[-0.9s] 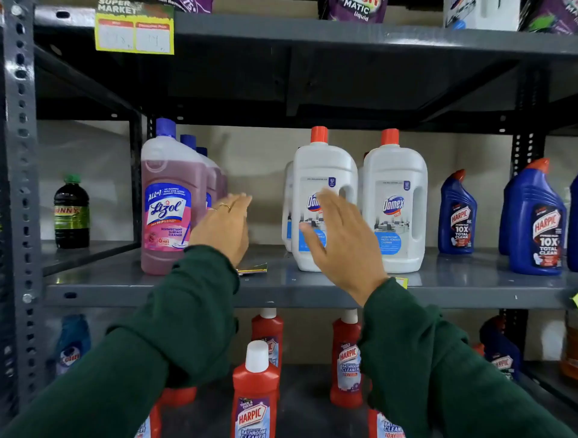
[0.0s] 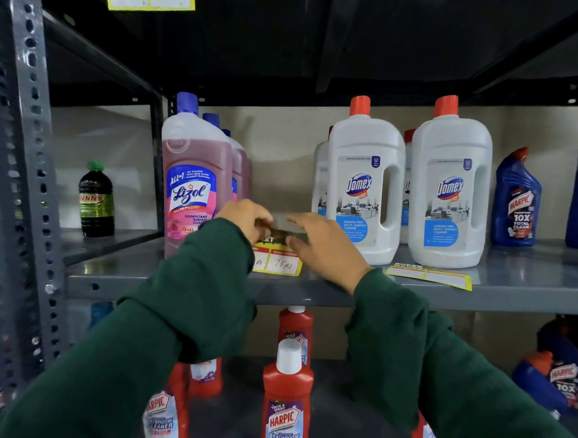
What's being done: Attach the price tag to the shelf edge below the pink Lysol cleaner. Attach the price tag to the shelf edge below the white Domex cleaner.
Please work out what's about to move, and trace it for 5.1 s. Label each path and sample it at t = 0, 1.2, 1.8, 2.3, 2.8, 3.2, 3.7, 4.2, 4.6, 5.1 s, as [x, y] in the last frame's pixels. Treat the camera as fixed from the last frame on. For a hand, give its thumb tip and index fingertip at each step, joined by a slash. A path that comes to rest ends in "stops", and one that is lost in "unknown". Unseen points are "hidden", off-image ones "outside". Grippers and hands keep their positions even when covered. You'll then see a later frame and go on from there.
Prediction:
yellow price tag marked 150/75 Rs: [275, 256] [230, 324] [229, 324] [225, 314] [222, 316] [222, 312] [227, 314] [270, 322] stops
yellow price tag marked 200/160 Rs: [430, 275] [430, 275] [430, 275] [430, 275] [430, 275] [430, 275] [430, 275] [430, 275] [394, 269] [411, 268]
left hand: [266, 228]/[272, 223] [221, 296]/[221, 302] [219, 299]/[220, 299] [219, 292]/[218, 294] [232, 279]/[224, 281] [229, 273]/[225, 275] [209, 275]/[203, 276] [283, 280]/[272, 275] [401, 296]/[377, 294] [410, 273]/[379, 272]
right hand: [289, 234]/[286, 227] [249, 309]/[265, 308] [250, 317]/[262, 307] [244, 276]/[262, 285] [238, 277]/[272, 259] [245, 280]/[278, 257] [267, 281]/[279, 272] [383, 254]/[384, 245] [430, 270]/[457, 256] [458, 267]/[481, 246]

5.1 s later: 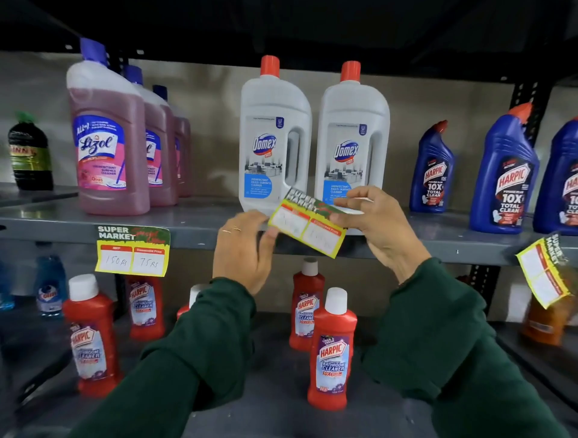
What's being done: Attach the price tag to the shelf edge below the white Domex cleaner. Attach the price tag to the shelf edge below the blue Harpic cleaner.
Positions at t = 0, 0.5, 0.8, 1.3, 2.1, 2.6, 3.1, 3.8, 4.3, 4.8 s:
yellow price tag marked 200/160 Rs: [309, 223] [307, 265] [312, 266] [311, 258] [309, 255] [306, 255] [295, 256] stops
yellow price tag marked 120/100 Rs: [545, 269] [545, 269] [545, 269] [545, 269] [545, 269] [545, 269] [545, 269] [536, 266] [524, 268] [535, 271]
left hand: [277, 220]/[268, 222] [303, 246]/[305, 246] [303, 244]/[296, 237] [305, 225]/[298, 230] [285, 232]/[286, 231] [279, 234]/[282, 232] [391, 227]/[394, 207] [462, 254]/[436, 255] [499, 240]/[472, 234] [518, 244]/[505, 244]
right hand: [330, 218]/[347, 200] [319, 248]/[315, 244] [320, 242]/[327, 241] [315, 230]/[330, 236] [355, 236]/[376, 222] [354, 236]/[378, 225] [461, 242]/[454, 220] [555, 259]/[555, 258] [532, 248]/[527, 244] [530, 249]/[528, 242]

